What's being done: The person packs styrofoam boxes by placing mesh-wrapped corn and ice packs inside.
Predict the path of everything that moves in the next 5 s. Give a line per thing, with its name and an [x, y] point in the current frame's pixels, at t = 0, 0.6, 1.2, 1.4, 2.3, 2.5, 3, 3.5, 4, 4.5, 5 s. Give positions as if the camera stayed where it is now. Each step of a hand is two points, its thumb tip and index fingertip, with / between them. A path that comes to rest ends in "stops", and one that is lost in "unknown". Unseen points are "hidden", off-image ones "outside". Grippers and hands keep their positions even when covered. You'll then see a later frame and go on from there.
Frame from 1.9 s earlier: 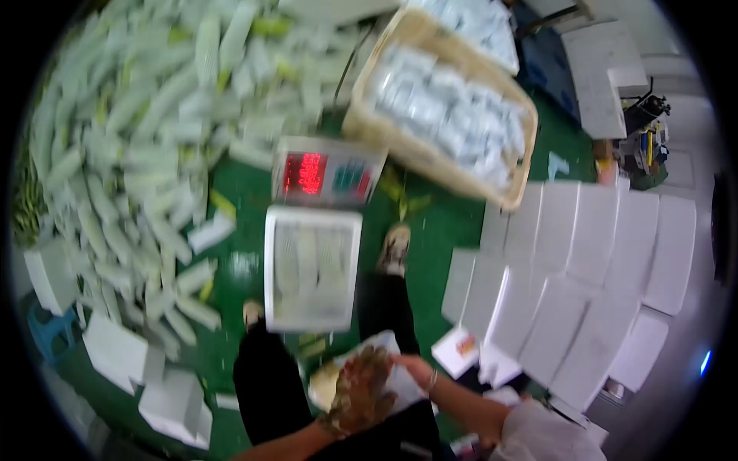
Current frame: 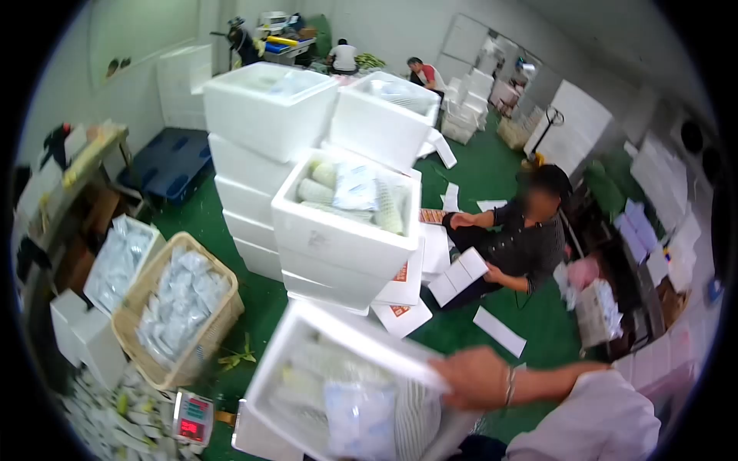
white styrofoam box: hidden [373, 155] [360, 171] [359, 163] [371, 163] [371, 163] [371, 163] hidden hidden hidden hidden

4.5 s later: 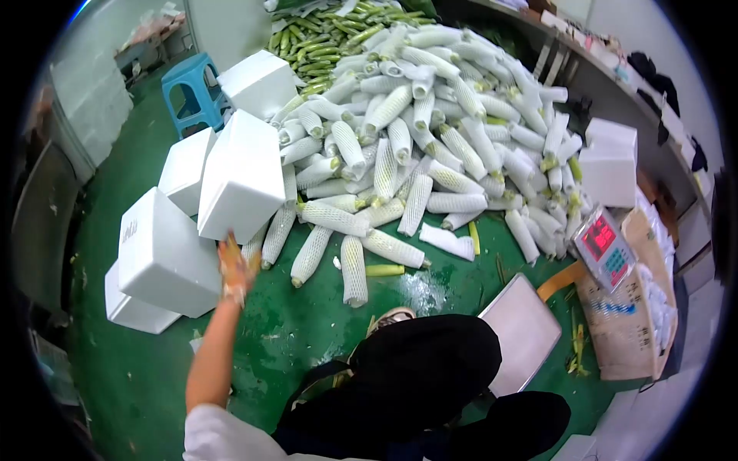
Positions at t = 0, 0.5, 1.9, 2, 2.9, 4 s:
white styrofoam box: [242, 179] [334, 170] [537, 317] stops
mesh-wrapped corn: [310, 255] hidden [310, 287] [305, 290] [303, 251] [537, 307]
mesh-wrapped corn: [334, 218] hidden [323, 207] [334, 198] [334, 242] [553, 308]
left hand: [259, 255]/[229, 231] [337, 239]/[341, 218] [310, 281]/[310, 283] [305, 284]/[305, 282] [296, 245]/[301, 241] [433, 218]/[432, 199]
right hand: [556, 457]/[558, 455] [402, 279]/[375, 192] [333, 219]/[338, 206] [344, 217]/[352, 202] [328, 245]/[335, 242] [478, 248]/[485, 232]

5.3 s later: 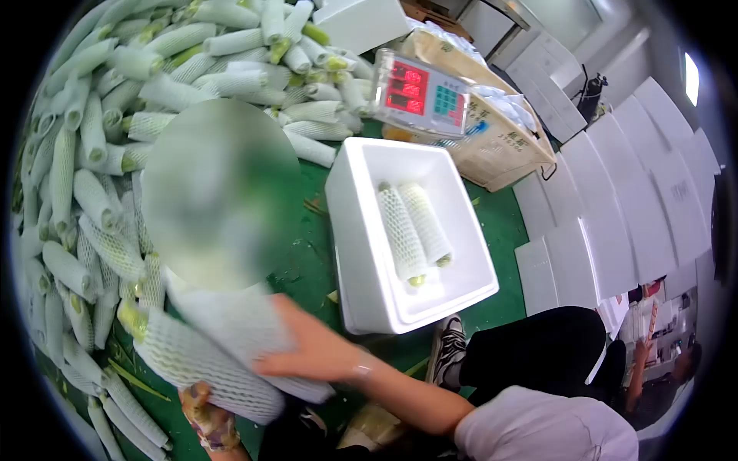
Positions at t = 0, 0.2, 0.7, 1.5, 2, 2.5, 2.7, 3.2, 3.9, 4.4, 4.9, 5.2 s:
mesh-wrapped corn: [202, 363] [403, 243] [408, 204] [416, 216] stops
mesh-wrapped corn: [254, 334] [475, 237] [437, 191] [441, 208] stops
mesh-wrapped corn: hidden hidden hidden [220, 307] [247, 337] [247, 331] [244, 330] [290, 347] [542, 259] [470, 262] [226, 330] [160, 318]
mesh-wrapped corn: hidden hidden hidden [60, 288] [82, 260] [177, 391] [180, 350] stops
mesh-wrapped corn: hidden hidden hidden hidden hidden [98, 276] [98, 276] [100, 351] [189, 375] [150, 392] [179, 400] [185, 403]
left hand: [196, 388]/[195, 356] [382, 269]/[386, 241] [403, 198]/[377, 163] [223, 365]/[173, 342] [97, 264]/[84, 265] [200, 412]/[175, 412] [118, 325]/[98, 320] [117, 367]/[117, 354] [263, 371]/[256, 354] [265, 389]/[256, 382] [177, 393]/[178, 392] [151, 386]/[139, 386]
right hand: [259, 363]/[257, 309] [470, 251]/[458, 233] [436, 209]/[449, 169] [218, 366]/[206, 308] [221, 351]/[225, 340] [230, 356]/[242, 327] [231, 357]/[243, 330] [269, 373]/[271, 344] [572, 285]/[569, 249] [521, 279]/[498, 247] [242, 361]/[241, 325] [174, 314]/[159, 285]

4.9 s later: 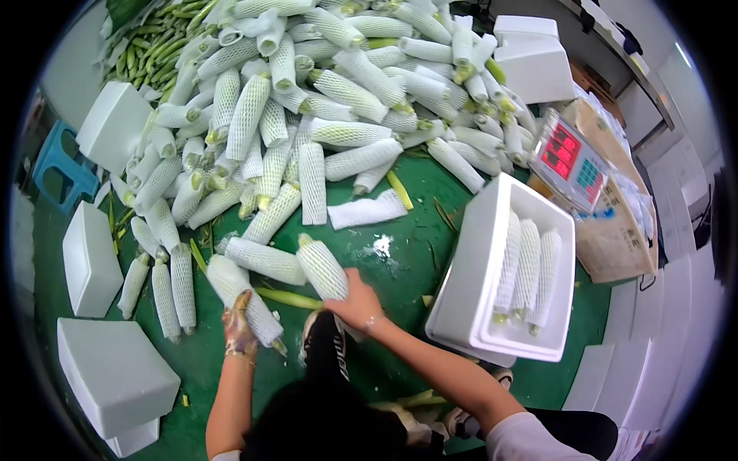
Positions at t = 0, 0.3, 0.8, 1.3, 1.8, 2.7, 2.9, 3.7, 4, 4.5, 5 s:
mesh-wrapped corn: [325, 274] [269, 235] [293, 240] [293, 240] [293, 240] [293, 240] [293, 240] [293, 240] hidden hidden hidden
mesh-wrapped corn: [244, 300] [233, 312] [232, 302] [230, 289] [228, 269] hidden hidden hidden hidden hidden hidden
mesh-wrapped corn: [362, 159] [362, 159] [358, 163] [343, 213] [352, 256] [548, 311] [512, 322] [511, 326] [517, 327] stops
mesh-wrapped corn: [248, 116] [248, 116] [242, 111] [245, 121] [233, 130] hidden hidden hidden hidden hidden hidden
left hand: [247, 294]/[245, 296] [213, 281]/[201, 276] [237, 148]/[221, 130] [268, 111]/[250, 97] [254, 164]/[256, 152] [237, 201]/[237, 169] [306, 176]/[319, 143] [532, 264]/[538, 258] [529, 255]/[532, 249] [580, 299]/[578, 292] [567, 248]/[560, 233]
right hand: [328, 301]/[345, 275] [289, 238]/[290, 209] [356, 158]/[358, 152] [325, 208]/[350, 195] [335, 254]/[352, 229] [574, 343]/[574, 309] [530, 340]/[517, 324] [522, 339]/[515, 314] [608, 335]/[612, 319] [628, 286]/[631, 278] [636, 216]/[640, 201]

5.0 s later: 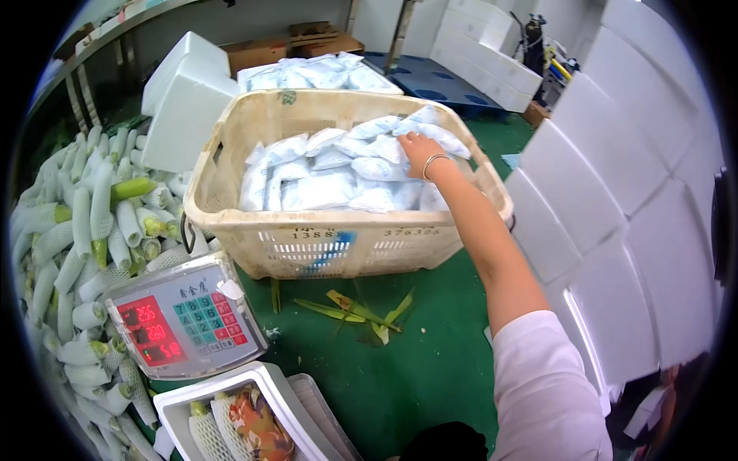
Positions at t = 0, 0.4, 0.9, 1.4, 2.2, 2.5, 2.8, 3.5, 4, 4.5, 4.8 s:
white styrofoam box: [240, 421] [240, 421] [240, 421] [240, 421] [240, 421] [263, 436] [281, 439] [483, 406] [499, 394] [494, 398] [490, 402]
white and blue ice pack: [413, 144] [403, 143] [409, 136] outside [466, 452] [517, 432] stops
left hand: [280, 406]/[261, 388] [278, 418]/[263, 396] [278, 411]/[262, 394] [178, 412]/[191, 400] unknown
right hand: [414, 168]/[406, 140] [408, 163]/[396, 129] [399, 143]/[412, 116] outside unknown

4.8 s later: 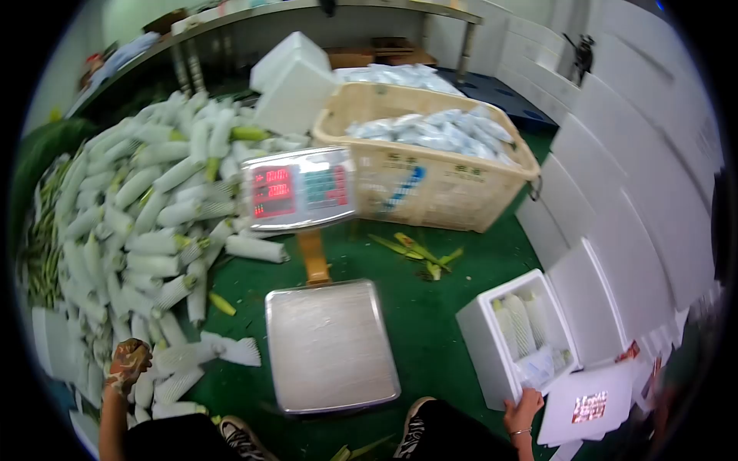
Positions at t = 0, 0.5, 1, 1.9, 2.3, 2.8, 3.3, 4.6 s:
white styrofoam box: hidden hidden hidden hidden [88, 339] [309, 324] [317, 317] [317, 317]
mesh-wrapped corn: hidden [180, 411] [180, 411] [180, 411] [180, 411] [180, 411] [174, 420] [299, 292]
mesh-wrapped corn: hidden [180, 357] [168, 360] hidden hidden [180, 359] [156, 351] [324, 294]
left hand: [147, 348]/[144, 344] [209, 443]/[206, 439] [197, 443]/[200, 437] unknown
right hand: [509, 405]/[522, 393] [408, 378]/[404, 359] [185, 368]/[170, 347] [159, 422]/[149, 404] unknown

